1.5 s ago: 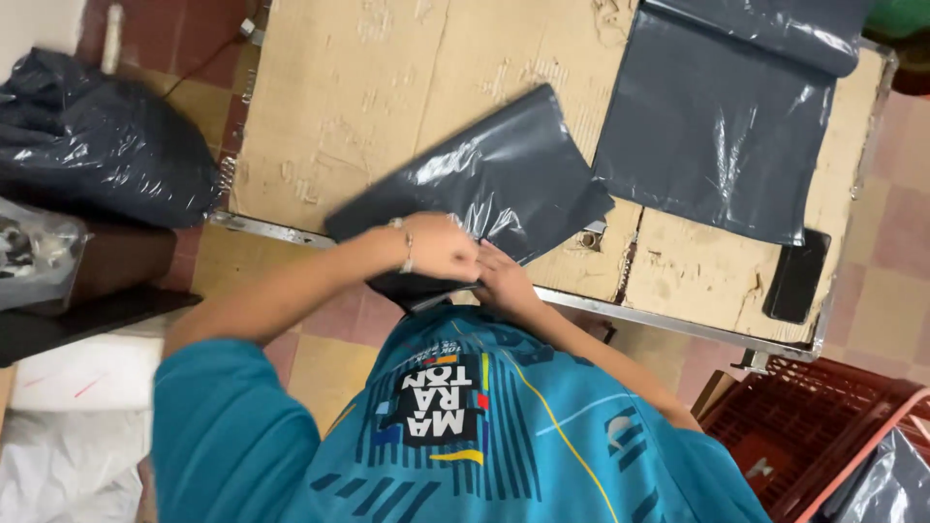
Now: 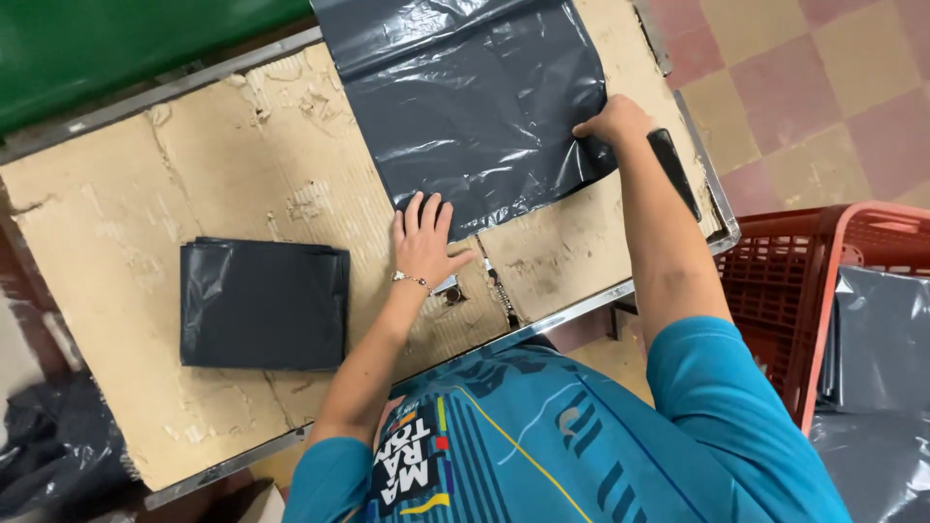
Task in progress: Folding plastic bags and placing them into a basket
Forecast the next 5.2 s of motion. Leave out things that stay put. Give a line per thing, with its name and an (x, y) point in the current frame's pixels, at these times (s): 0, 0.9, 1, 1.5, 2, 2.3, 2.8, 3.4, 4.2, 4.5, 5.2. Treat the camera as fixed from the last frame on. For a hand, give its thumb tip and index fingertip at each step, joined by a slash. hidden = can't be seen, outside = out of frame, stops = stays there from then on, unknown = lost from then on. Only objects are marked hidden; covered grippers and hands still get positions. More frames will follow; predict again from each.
black plastic bag: (465, 102) (483, 277) (526, 321) (461, 141) (449, 104) (448, 92) (459, 88) (513, 162) (516, 185) (523, 194) (559, 209)
left hand: (474, 256)/(447, 207) (463, 498)/(434, 482) outside (252, 159)/(329, 148) (347, 152)/(342, 164) (355, 147)/(333, 141) (481, 186)/(473, 157) (329, 148)/(397, 147) (449, 295)/(439, 291) (456, 303)/(453, 287) (494, 202)/(495, 223)
right hand: (574, 132)/(607, 119) (828, 280)/(796, 261) (833, 314)/(805, 310) (604, 20)/(626, 17) (517, 10)/outside (504, 18)/outside (512, 19)/(543, 5) (590, 115)/(594, 109) (505, 272)/(490, 247) (478, 296)/(474, 258) (536, 297)/(525, 292)

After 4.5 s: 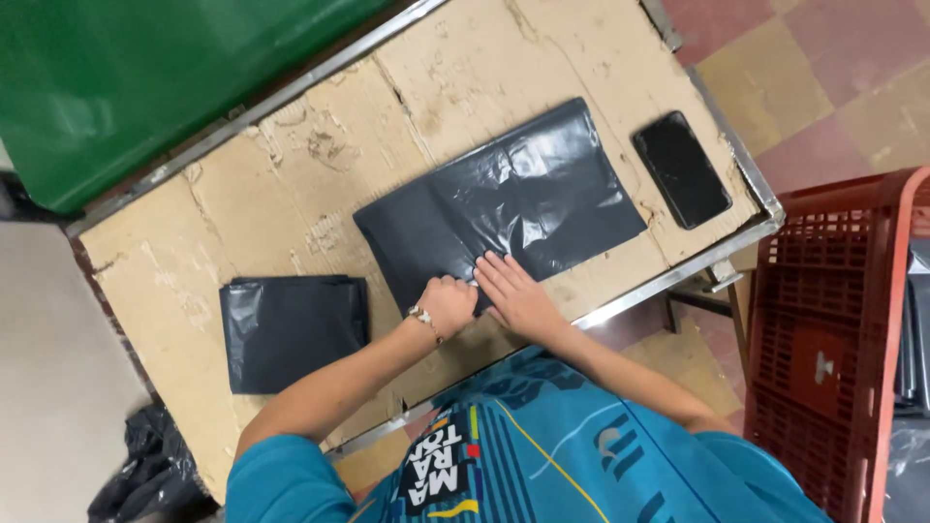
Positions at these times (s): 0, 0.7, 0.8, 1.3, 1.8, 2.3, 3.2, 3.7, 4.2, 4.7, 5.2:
black plastic bag: (501, 203) (533, 224) (537, 225) (561, 200) (561, 232) (287, 332) (364, 390) (904, 452) outside outside outside
stack of folded black plastic bags: (295, 333) (295, 333) (295, 333) (295, 333) (295, 333) (303, 328) (363, 394) (883, 448) outside outside outside
left hand: (471, 313)/(466, 297) (486, 211)/(491, 232) (466, 176)/(483, 221) (486, 186)/(475, 188) (504, 240)/(490, 230) (215, 338)/(193, 346) (337, 417)/(335, 396) (880, 440)/(899, 383) outside outside/(868, 504) (667, 437)/(650, 399)
right hand: (481, 307)/(471, 270) (544, 302)/(533, 297) (558, 296)/(542, 294) (594, 263)/(588, 258) (580, 267)/(589, 262) (340, 346)/(344, 348) (418, 394)/(384, 349) outside outside outside (902, 458)/outside

